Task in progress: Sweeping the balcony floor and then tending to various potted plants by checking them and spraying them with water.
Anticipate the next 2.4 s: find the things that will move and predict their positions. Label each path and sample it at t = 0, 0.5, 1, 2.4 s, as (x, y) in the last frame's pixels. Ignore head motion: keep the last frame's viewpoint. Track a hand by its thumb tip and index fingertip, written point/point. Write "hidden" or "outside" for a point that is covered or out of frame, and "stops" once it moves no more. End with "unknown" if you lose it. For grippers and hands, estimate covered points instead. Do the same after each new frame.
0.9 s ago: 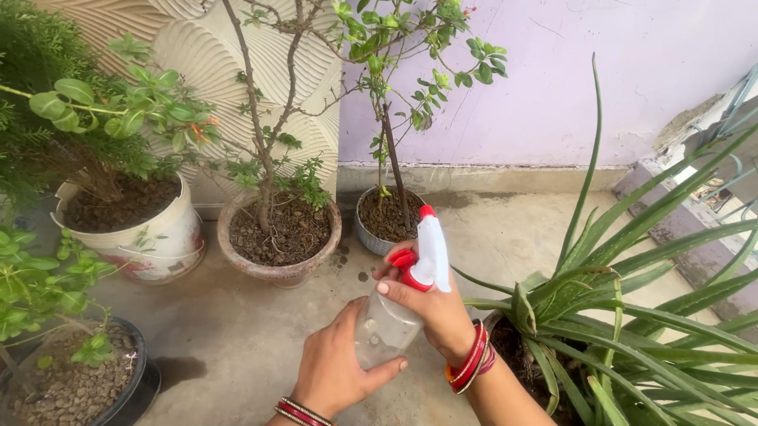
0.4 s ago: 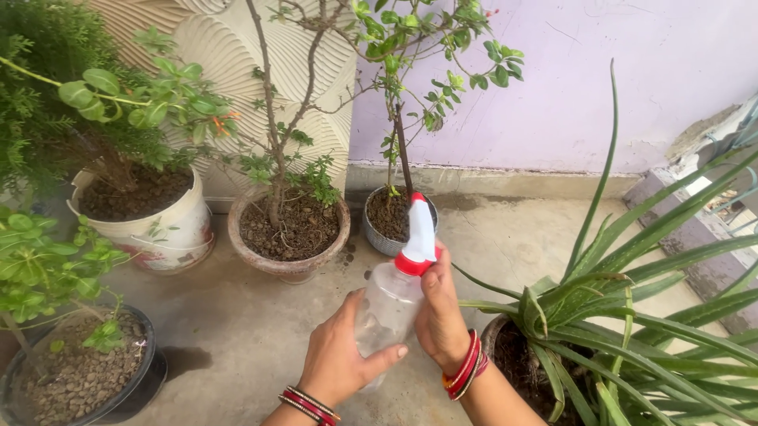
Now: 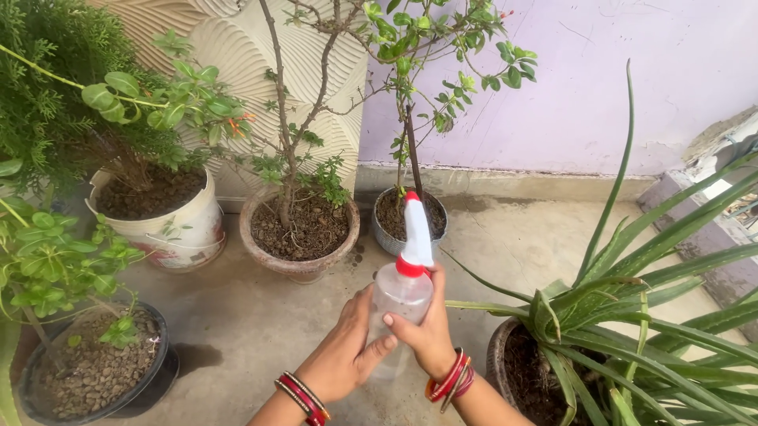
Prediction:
clear plastic bottle: (397, 317) (377, 320) (381, 315) (318, 389)
white and red spray head: (415, 234) (357, 263) (358, 253) (146, 282)
small red cap: (424, 269) (399, 286) (400, 284) (330, 320)
left hand: (398, 336)/(372, 278) (357, 295)/(369, 261) (375, 295)/(363, 256) (242, 305)/(187, 215)
right hand: (386, 316)/(417, 260) (358, 343)/(397, 271) (357, 332)/(399, 268) (298, 409)/(319, 299)

